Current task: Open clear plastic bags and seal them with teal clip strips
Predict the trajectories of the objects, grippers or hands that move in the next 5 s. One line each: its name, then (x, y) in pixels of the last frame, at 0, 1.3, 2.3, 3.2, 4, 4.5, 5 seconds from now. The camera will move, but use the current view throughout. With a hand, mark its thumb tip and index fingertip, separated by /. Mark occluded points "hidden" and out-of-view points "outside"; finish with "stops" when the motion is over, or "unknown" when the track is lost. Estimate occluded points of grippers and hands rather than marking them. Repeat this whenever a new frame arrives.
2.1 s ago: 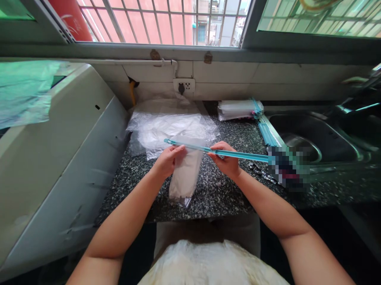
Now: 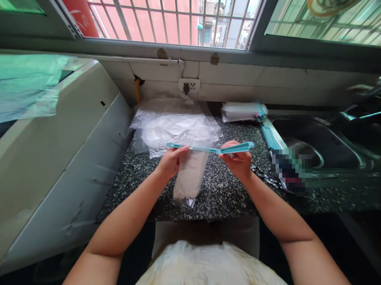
teal clip strip: (207, 150) (193, 149) (191, 148) (191, 148) (192, 147) (192, 146) (193, 144)
right hand: (219, 154)/(221, 154) (213, 157)/(213, 154) (210, 155)/(210, 153) stops

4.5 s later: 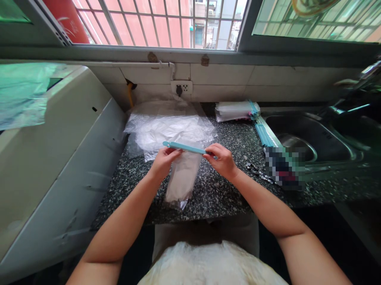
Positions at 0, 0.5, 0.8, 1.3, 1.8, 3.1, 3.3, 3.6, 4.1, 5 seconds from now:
teal clip strip: (185, 147) (186, 145) (187, 145) (186, 147) (182, 150) (192, 161) (192, 161) (191, 161) (192, 161) (194, 155)
clear plastic bag: (183, 174) (183, 172) (182, 172) (181, 173) (172, 175) (176, 183) (175, 182) (175, 182) (175, 182) (189, 185)
left hand: (184, 152)/(182, 151) (178, 148)/(176, 151) (177, 144)/(173, 151) (173, 141)/(172, 149) (171, 143)/(168, 151) (189, 155)/(181, 160) (189, 155)/(181, 160) (189, 155)/(180, 161) (189, 154)/(178, 161) (189, 151)/(182, 160)
right hand: (203, 154)/(204, 154) (203, 153)/(204, 153) (204, 153)/(205, 153) (203, 155)/(203, 154) (199, 161)/(202, 156) (194, 171)/(199, 173) (194, 171)/(200, 173) (194, 171)/(199, 173) (193, 172)/(197, 173) (201, 160)/(204, 160)

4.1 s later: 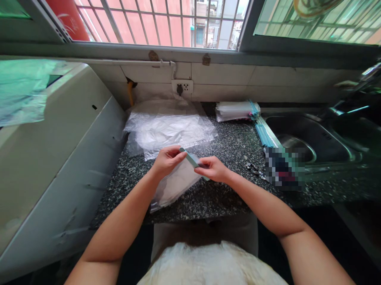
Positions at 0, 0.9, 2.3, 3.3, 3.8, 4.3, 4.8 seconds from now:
teal clip strip: (192, 160) (195, 154) (208, 138) (217, 129) (222, 127) (209, 138) (195, 155)
clear plastic bag: (176, 181) (189, 184) (200, 163) (207, 155) (210, 151) (199, 166) (196, 187)
left hand: (190, 154)/(179, 161) (190, 150)/(182, 160) (201, 164)/(194, 169) (201, 164)/(192, 170) (201, 164)/(193, 173) (199, 159)/(195, 160) (194, 154)/(186, 160)
right hand: (193, 171)/(197, 173) (201, 159)/(204, 159) (214, 143)/(214, 143) (222, 137)/(222, 137) (226, 134)/(225, 135) (213, 145)/(213, 144) (201, 159)/(201, 157)

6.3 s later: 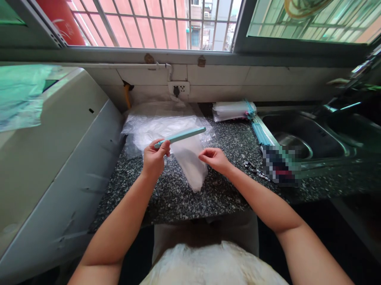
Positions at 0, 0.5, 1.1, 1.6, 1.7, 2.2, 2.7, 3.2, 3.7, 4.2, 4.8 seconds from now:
teal clip strip: (181, 136) (178, 134) (167, 127) (160, 124) (161, 123) (188, 143) (190, 147) (201, 129) (230, 111) (249, 99) (246, 102)
clear plastic bag: (190, 161) (189, 157) (181, 145) (177, 141) (177, 141) (193, 168) (194, 171) (197, 155) (216, 128) (231, 107) (229, 108)
left hand: (171, 141)/(167, 142) (168, 138)/(163, 143) (154, 131)/(152, 139) (149, 129)/(146, 138) (150, 130)/(148, 138) (176, 144)/(174, 147) (183, 148)/(181, 152) (199, 161)/(195, 163) (208, 139)/(203, 142) (221, 111)/(217, 115) (214, 107)/(214, 107)
right hand: (197, 156)/(199, 159) (196, 157)/(200, 159) (195, 161)/(199, 163) (197, 162)/(199, 164) (196, 161)/(198, 163) (209, 146)/(210, 137) (208, 146)/(206, 144) (216, 136)/(215, 134) (239, 120)/(240, 119) (254, 107)/(255, 107) (249, 107)/(250, 106)

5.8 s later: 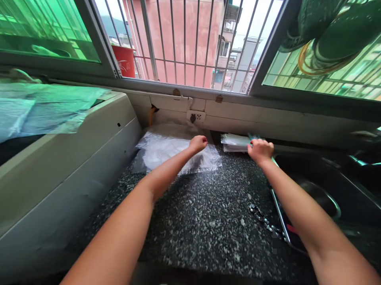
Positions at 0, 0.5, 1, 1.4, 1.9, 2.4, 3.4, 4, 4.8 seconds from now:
clear plastic bag: hidden hidden (195, 159) (195, 159) (195, 167) (202, 176) (209, 172) (216, 187) (197, 164)
left hand: (206, 142)/(207, 144) (186, 161)/(188, 161) (189, 156)/(189, 159) (194, 168)/(192, 172) (195, 180)/(193, 179) (202, 195)/(195, 183) (176, 154)/(177, 152) (228, 150)/(226, 153) (181, 119)/(178, 123)
right hand: (248, 145)/(251, 144) (221, 156)/(224, 154) (214, 165)/(214, 163) (202, 175)/(204, 168) (207, 180)/(205, 181) (219, 175)/(217, 178) (259, 155)/(257, 161) (234, 162)/(239, 167) (225, 196)/(229, 202)

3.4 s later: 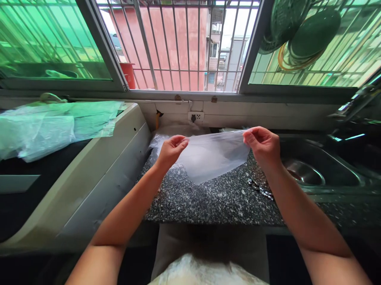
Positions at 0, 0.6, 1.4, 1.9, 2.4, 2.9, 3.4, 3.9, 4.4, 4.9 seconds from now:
clear plastic bag: (213, 155) (219, 164) (203, 150) (194, 153) (193, 154) (198, 155) (204, 156) (213, 151) stops
left hand: (188, 141)/(188, 140) (224, 132)/(223, 134) (191, 116)/(190, 118) (174, 119)/(173, 120) (175, 120)/(169, 123) (172, 120)/(168, 123) (175, 125)/(172, 127) (182, 132)/(179, 135) (195, 142)/(193, 145) (206, 150)/(203, 152)
right hand: (243, 131)/(244, 137) (227, 135)/(232, 140) (225, 162)/(229, 166) (228, 165)/(230, 167) (229, 166)/(230, 168) (233, 157)/(239, 163) (245, 154)/(249, 160) (245, 153)/(249, 159) (230, 151)/(232, 157) (222, 154)/(224, 158)

